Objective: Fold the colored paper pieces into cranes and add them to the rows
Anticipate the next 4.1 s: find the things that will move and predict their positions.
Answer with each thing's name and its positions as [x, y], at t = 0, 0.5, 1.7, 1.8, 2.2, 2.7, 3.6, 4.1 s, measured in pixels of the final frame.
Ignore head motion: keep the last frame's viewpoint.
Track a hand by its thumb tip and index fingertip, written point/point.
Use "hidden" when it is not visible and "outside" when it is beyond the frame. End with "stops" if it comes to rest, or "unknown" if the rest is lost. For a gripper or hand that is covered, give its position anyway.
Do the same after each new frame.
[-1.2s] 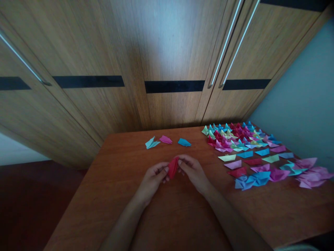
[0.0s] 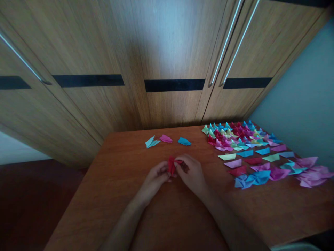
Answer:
red paper crane: [172, 166] [170, 167] [173, 174] [174, 176] [171, 185] [172, 178] [171, 169] [170, 167]
left hand: [174, 174]/[177, 165] [172, 171]/[175, 167] [167, 177]/[168, 183] [167, 178]/[168, 185] [158, 187]/[162, 194] [167, 180]/[166, 188] [166, 171]/[165, 178] [167, 169]/[164, 177]
right hand: [178, 164]/[174, 163] [176, 165]/[172, 165] [182, 170]/[182, 178] [183, 171]/[184, 179] [182, 178]/[181, 187] [180, 173]/[179, 177] [183, 175]/[176, 167] [178, 165]/[177, 169]

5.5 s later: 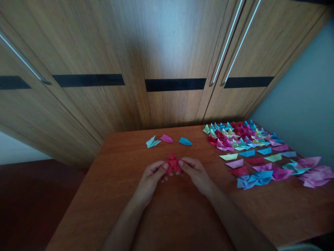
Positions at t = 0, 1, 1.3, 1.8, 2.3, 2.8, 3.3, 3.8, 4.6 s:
red paper crane: [173, 165] [173, 181] [171, 176] [174, 173] [173, 168] [173, 175] [171, 174] [171, 171] [173, 172]
left hand: [168, 165]/[171, 171] [155, 184]/[159, 193] [154, 180]/[158, 185] [167, 178]/[168, 180] [168, 173]/[169, 177] [169, 170]/[165, 181] [165, 168]/[161, 179] [166, 165]/[162, 177] [172, 172]/[175, 177]
right hand: [181, 162]/[177, 171] [193, 176]/[190, 190] [191, 176]/[186, 190] [183, 181]/[182, 183] [180, 168]/[184, 176] [178, 172]/[182, 180] [179, 168]/[184, 178] [179, 165]/[183, 176] [178, 167]/[180, 175]

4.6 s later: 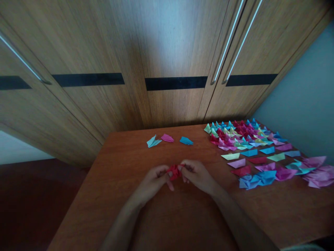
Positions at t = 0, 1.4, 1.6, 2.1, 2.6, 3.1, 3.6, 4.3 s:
red paper crane: [174, 172] [173, 172] [174, 167] [175, 163] [179, 158] [181, 159] [286, 183] [301, 186]
left hand: [173, 172]/[176, 177] [164, 166]/[159, 178] [165, 165]/[163, 176] [167, 164]/[166, 175] [173, 171]/[170, 178] [172, 168]/[170, 176] [177, 174]/[176, 180] [177, 175]/[177, 179]
right hand: [179, 167]/[181, 175] [183, 163]/[189, 175] [185, 159]/[191, 173] [187, 162]/[185, 161] [186, 160]/[187, 164] [186, 162]/[186, 164] [291, 199]/[297, 194] [307, 192]/[314, 189]

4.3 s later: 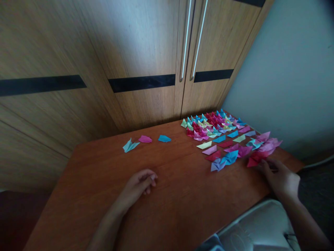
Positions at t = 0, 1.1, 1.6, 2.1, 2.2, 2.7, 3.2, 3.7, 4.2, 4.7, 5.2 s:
blue paper crane: [164, 139] [164, 139] [164, 139] [162, 139] [162, 140] [157, 150] [147, 163] [148, 163] [147, 166] [148, 166] [150, 169]
left hand: [156, 176]/[157, 180] [156, 175]/[156, 180] [156, 176]/[157, 180] [151, 171]/[152, 175] [151, 172]/[153, 175] [149, 170]/[147, 160] [149, 170]/[147, 157] [149, 169]/[146, 158] [146, 171]/[148, 160] [143, 171]/[146, 171] [146, 173]/[150, 173]
right hand: [262, 163]/[265, 160] [263, 164]/[266, 159] [230, 170]/[229, 163] [167, 144]/[162, 137] [166, 143]/[162, 138] [162, 153]/[158, 147] [153, 169]/[148, 158] [153, 169]/[147, 158] [154, 170]/[147, 163] [157, 164]/[153, 163] [156, 171]/[149, 168]

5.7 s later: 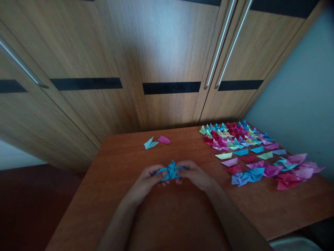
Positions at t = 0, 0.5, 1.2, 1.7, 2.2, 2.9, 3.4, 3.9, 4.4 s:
left hand: [166, 172]/[169, 178] [164, 172]/[165, 175] [165, 171]/[167, 174] [168, 169]/[169, 173] [162, 168]/[162, 176] [158, 174]/[159, 185] [149, 176]/[152, 188] [160, 168]/[159, 181] [163, 173]/[164, 180]
right hand: [176, 171]/[175, 177] [177, 167]/[175, 171] [172, 168]/[173, 172] [174, 166]/[173, 172] [179, 164]/[180, 170] [183, 169]/[184, 179] [187, 168]/[186, 181] [175, 171]/[173, 171] [179, 175]/[179, 180]

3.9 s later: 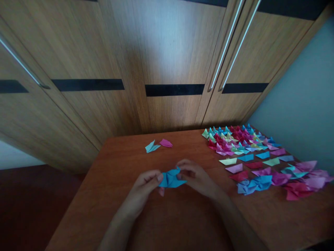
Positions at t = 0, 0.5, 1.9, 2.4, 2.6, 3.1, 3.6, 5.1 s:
left hand: [162, 175]/[162, 189] [165, 179]/[167, 187] [167, 180]/[160, 192] [168, 179]/[166, 189] [166, 177]/[162, 189] [165, 177]/[163, 185] [166, 179]/[162, 190] [166, 179]/[168, 184]
right hand: [178, 177]/[175, 177] [182, 182]/[181, 186] [178, 180]/[180, 188] [178, 178]/[183, 188] [179, 177]/[183, 188] [177, 177]/[176, 184] [180, 172]/[182, 184] [180, 175]/[183, 185]

